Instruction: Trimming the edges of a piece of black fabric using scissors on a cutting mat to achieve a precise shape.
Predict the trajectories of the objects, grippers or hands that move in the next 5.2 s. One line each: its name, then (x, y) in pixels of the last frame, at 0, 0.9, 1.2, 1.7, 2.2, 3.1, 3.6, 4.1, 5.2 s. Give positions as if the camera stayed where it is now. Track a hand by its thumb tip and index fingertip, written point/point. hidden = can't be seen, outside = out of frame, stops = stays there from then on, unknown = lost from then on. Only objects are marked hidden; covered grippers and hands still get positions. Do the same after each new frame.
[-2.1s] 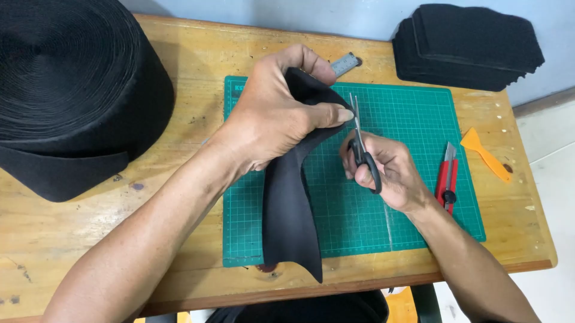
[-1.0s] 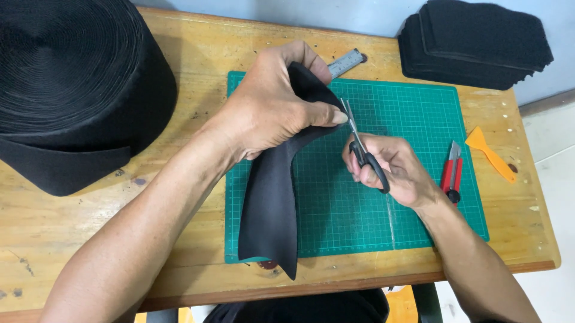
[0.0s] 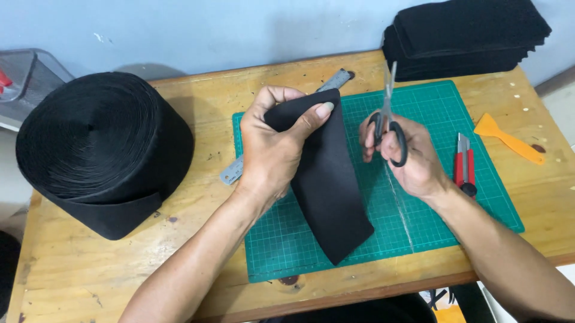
black fabric strip: (323, 175) (334, 196) (332, 194) (331, 193) (330, 186) (338, 193) stops
black-handled scissors: (387, 113) (356, 134) (356, 139) (354, 138) (355, 139) (351, 140) (351, 141) (352, 141) (343, 138)
left hand: (326, 107)/(302, 104) (334, 117)/(317, 106) (334, 117)/(316, 107) (334, 117)/(316, 109) (332, 114)/(312, 109) (333, 116)/(309, 123) (332, 116)/(310, 124) (330, 117)/(310, 125) (325, 112)/(308, 116)
right hand: (386, 138)/(368, 147) (356, 149)/(362, 167) (350, 156)/(335, 151) (348, 154)/(351, 166) (355, 160)/(344, 161) (350, 166)/(328, 148) (353, 164)/(327, 148) (352, 164)/(329, 154) (336, 153)/(340, 169)

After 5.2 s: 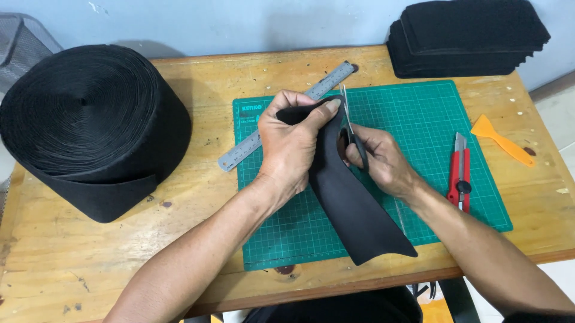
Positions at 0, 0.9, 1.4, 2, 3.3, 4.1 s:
black fabric strip: (339, 184) (336, 183) (330, 181) (303, 182) (286, 180) (293, 185)
black-handled scissors: (349, 129) (351, 126) (353, 124) (354, 130) (367, 105) (368, 107)
left hand: (332, 101)/(315, 105) (337, 102)/(318, 102) (335, 102)/(316, 101) (334, 108)/(316, 98) (333, 134)/(326, 126) (329, 134)/(323, 136)
right hand: (342, 143)/(343, 160) (339, 143)/(344, 159) (338, 140)/(352, 156) (346, 148)/(360, 162) (354, 130)/(368, 109) (356, 130)/(369, 110)

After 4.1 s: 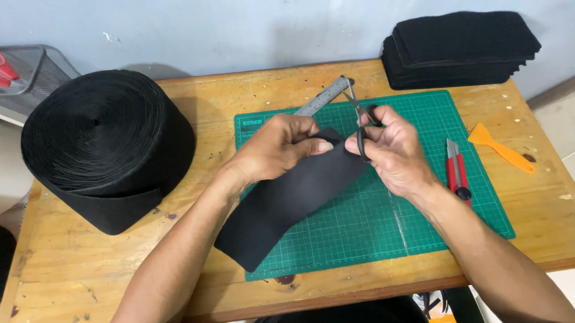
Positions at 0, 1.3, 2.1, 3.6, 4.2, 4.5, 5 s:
black fabric strip: (289, 196) (291, 201) (255, 127) (201, 45) (200, 45) (197, 44) (212, 49)
black-handled scissors: (359, 118) (391, 105) (369, 114) (337, 103) (339, 109) stops
left hand: (322, 145)/(316, 148) (327, 141)/(318, 145) (355, 136)/(352, 120) (324, 64)/(317, 69) (327, 72)/(317, 74) (321, 68)/(305, 73) (327, 74)/(309, 80)
right hand: (348, 141)/(361, 122) (367, 129)/(369, 119) (348, 132)/(370, 117) (328, 119)/(327, 132) (330, 127)/(337, 141) (330, 126)/(334, 139) (327, 127)/(329, 141)

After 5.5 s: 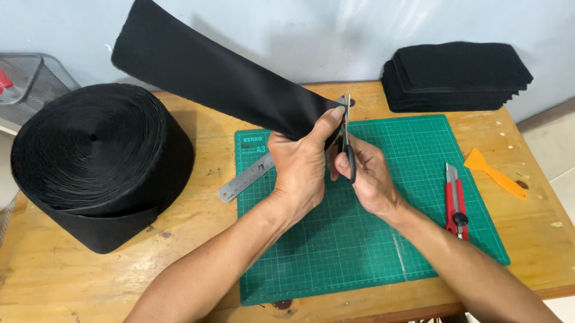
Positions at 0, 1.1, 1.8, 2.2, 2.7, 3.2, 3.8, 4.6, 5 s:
black fabric strip: (229, 81) (224, 77) (234, 74) (246, 71) (259, 67) (273, 66) (284, 69) (288, 68) (290, 67)
left hand: (344, 112)/(330, 121) (344, 114)/(332, 122) (345, 116)/(334, 123) (340, 112)/(328, 113) (342, 115)/(328, 107) (341, 113)/(328, 106) (343, 115)/(330, 111) (336, 116)/(325, 113) (333, 119)/(323, 115)
right hand: (334, 153)/(327, 162) (333, 152)/(326, 168) (343, 153)/(332, 164) (344, 153)/(334, 167) (345, 153)/(334, 170) (345, 155)/(335, 171) (342, 156)/(338, 172) stops

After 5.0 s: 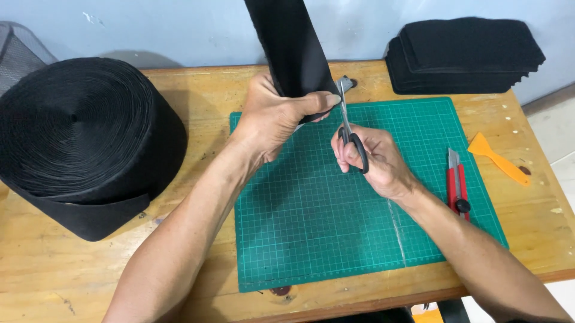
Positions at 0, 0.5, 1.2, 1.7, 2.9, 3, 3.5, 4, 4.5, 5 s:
black fabric strip: (291, 41) (290, 41) (291, 44) (285, 42) (255, 43) (257, 44) (263, 45) (262, 44) (272, 43) (272, 44)
left hand: (337, 100)/(326, 96) (334, 101)/(324, 98) (332, 104)/(321, 98) (330, 94)/(307, 93) (350, 94)/(333, 94) (349, 90)/(331, 94) stops
right hand: (341, 143)/(340, 162) (341, 145)/(342, 165) (339, 146)/(341, 168) (345, 140)/(344, 156) (350, 140)/(330, 139) (349, 139)/(329, 140) (348, 141)/(328, 139) (344, 139)/(331, 154) (345, 140)/(335, 159) (345, 139)/(335, 160)

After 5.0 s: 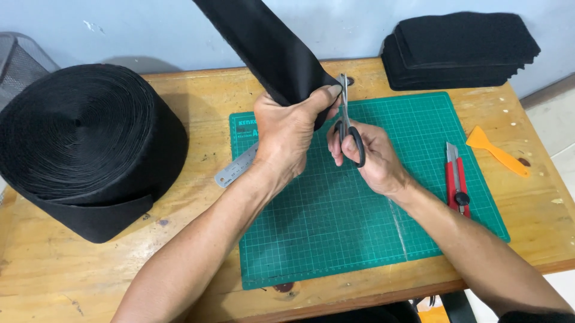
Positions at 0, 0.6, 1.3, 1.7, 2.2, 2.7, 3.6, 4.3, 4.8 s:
black fabric strip: (268, 45) (269, 44) (215, 55) (205, 64) (293, 81) (307, 177) (281, 159) (277, 163) (276, 165)
black-handled scissors: (346, 120) (343, 120) (374, 102) (353, 115) (408, 77) (371, 115) (347, 134) (342, 135) (342, 135)
left hand: (341, 87)/(329, 90) (339, 88)/(328, 89) (332, 62)/(316, 74) (334, 73)/(321, 82) (389, 142)/(375, 103) (309, 133)/(330, 122) (313, 105)/(317, 107) (314, 107)/(320, 109) (317, 110)/(323, 111)
right hand: (342, 135)/(333, 156) (336, 137)/(334, 159) (372, 114)/(350, 140) (335, 130)/(332, 148) (385, 102)/(394, 95) (361, 144)/(378, 121) (339, 152)/(347, 164) (333, 157)/(345, 169) (331, 161)/(344, 171)

